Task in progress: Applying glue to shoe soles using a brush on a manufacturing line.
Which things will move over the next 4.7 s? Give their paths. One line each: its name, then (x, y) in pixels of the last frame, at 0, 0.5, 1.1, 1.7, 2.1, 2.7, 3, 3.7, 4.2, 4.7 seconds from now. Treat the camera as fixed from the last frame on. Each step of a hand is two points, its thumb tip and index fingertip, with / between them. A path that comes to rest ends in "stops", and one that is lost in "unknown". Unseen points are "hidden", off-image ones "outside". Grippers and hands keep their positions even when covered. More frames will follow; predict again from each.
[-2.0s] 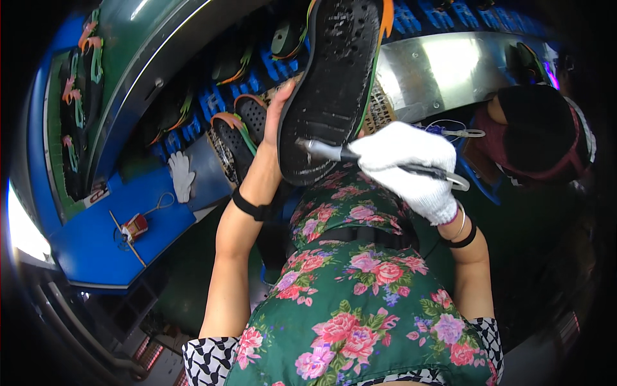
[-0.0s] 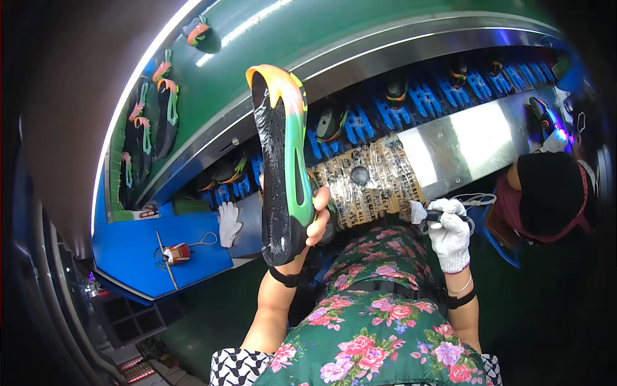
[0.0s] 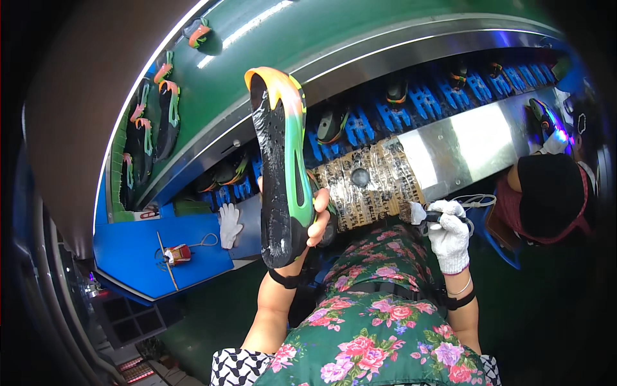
black shoe sole with orange and green trim: (282, 168) (212, 83) (190, 98) stops
black shoe sole with orange and green trim: hidden outside outside outside outside (309, 116) (336, 164) (326, 201) (336, 185) (326, 186)
glue brush with feed tube: (428, 216) (408, 203) (422, 201) (472, 214) (464, 219) (421, 210) (373, 213) (327, 193) (308, 199) (322, 183)
left hand: (251, 178)/(305, 188) (187, 107)/(228, 80) (223, 103)/(252, 85) outside outside (305, 144)/(289, 121) (326, 188)/(342, 170) (283, 192)/(323, 170) (300, 206)/(353, 190) (298, 200)/(346, 182)
right hand: (443, 220)/(449, 213) (426, 207)/(426, 197) (438, 209)/(438, 198) (482, 227)/(492, 220) (475, 231)/(484, 224) (438, 219)/(445, 210) (394, 231)/(397, 224) (348, 239)/(340, 229) (338, 238)/(326, 223) (340, 235)/(326, 215)

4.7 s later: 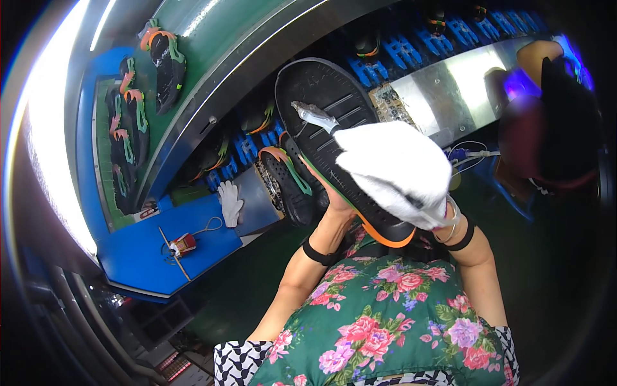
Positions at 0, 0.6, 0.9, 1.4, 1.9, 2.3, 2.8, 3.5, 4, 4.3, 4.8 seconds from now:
black shoe sole with orange and green trim: (333, 140) (327, 135) (324, 137) (317, 129) (302, 120) (294, 121) (291, 119) (295, 118) (294, 117) (295, 114) (300, 111)
glue brush with feed tube: (333, 126) (334, 145) (334, 167) (336, 172) (336, 185) (348, 176) (353, 183) (365, 190) (364, 200) stops
left hand: (304, 162)/(352, 136) (298, 161)/(349, 140) (299, 160)/(342, 141) (297, 151)/(358, 144) (287, 147)/(334, 122) (282, 139)/(326, 115) (260, 136)/(322, 119) (275, 141)/(331, 123) (281, 144)/(334, 125) (277, 143)/(333, 121) (267, 136)/(335, 111)
right hand: (363, 185)/(345, 162) (359, 193)/(344, 178) (363, 201)/(347, 190) (359, 213)/(343, 197) (365, 213)/(353, 201) (371, 205)/(366, 195) (375, 212)/(371, 202) (384, 213)/(383, 205) (386, 223)/(381, 214) (381, 230)/(371, 226) (378, 232)/(368, 226)

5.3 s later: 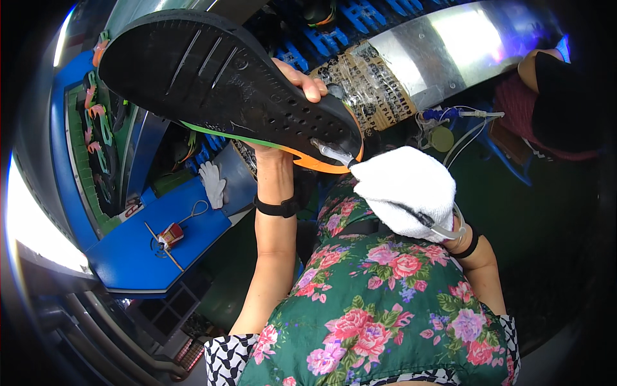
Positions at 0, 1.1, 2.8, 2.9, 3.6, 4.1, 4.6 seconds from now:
black shoe sole with orange and green trim: (233, 91) (236, 82) (355, 90) (355, 90) (343, 105) (341, 95) (344, 79)
glue brush with feed tube: (350, 161) (354, 158) (363, 151) (372, 134) (374, 120) (369, 93) (325, 88)
left hand: (225, 110)/(287, 77) (227, 108)/(294, 75) (308, 45)/(367, 67) (301, 46)/(365, 64) (297, 115)/(333, 100) (294, 114)/(359, 90) (320, 112)/(374, 98)
right hand: (370, 193)/(361, 185) (374, 188)/(364, 180) (395, 158)/(391, 155) (403, 138)/(400, 135) (401, 153)/(389, 139) (397, 143)/(386, 131) (368, 145)/(360, 106)

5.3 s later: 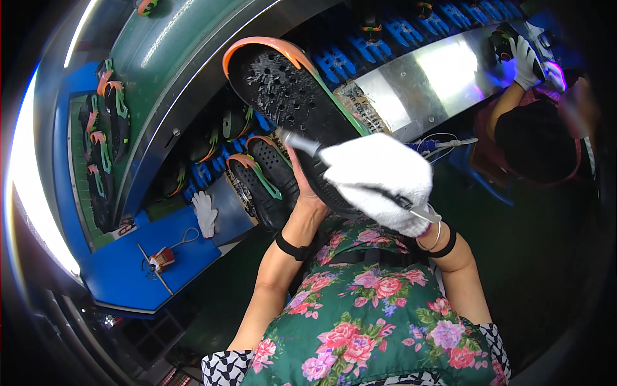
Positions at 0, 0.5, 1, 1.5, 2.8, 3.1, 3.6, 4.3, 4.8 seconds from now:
black shoe sole with orange and green trim: (305, 118) (289, 115) (281, 118) (281, 120) (330, 120) (353, 121) (361, 133) (346, 141) (288, 134)
glue brush with feed tube: (317, 150) (317, 168) (321, 195) (325, 198) (326, 234) (334, 197) (333, 224) (386, 75) (365, 209)
left hand: (278, 145)/(330, 128) (263, 135)/(335, 105) (255, 131)/(324, 100) (248, 133)/(322, 97) (263, 122)/(331, 112) (286, 118)/(325, 112) (297, 126)/(331, 128) (309, 138)/(359, 139) (259, 144)/(321, 139)
right hand: (348, 191)/(333, 168) (338, 204)/(317, 194) (348, 216)/(339, 210) (348, 223)/(337, 220) (359, 256)/(344, 253) (356, 234)/(338, 224) (358, 249)/(340, 244) (401, 108)/(392, 95) (398, 215)/(404, 209)

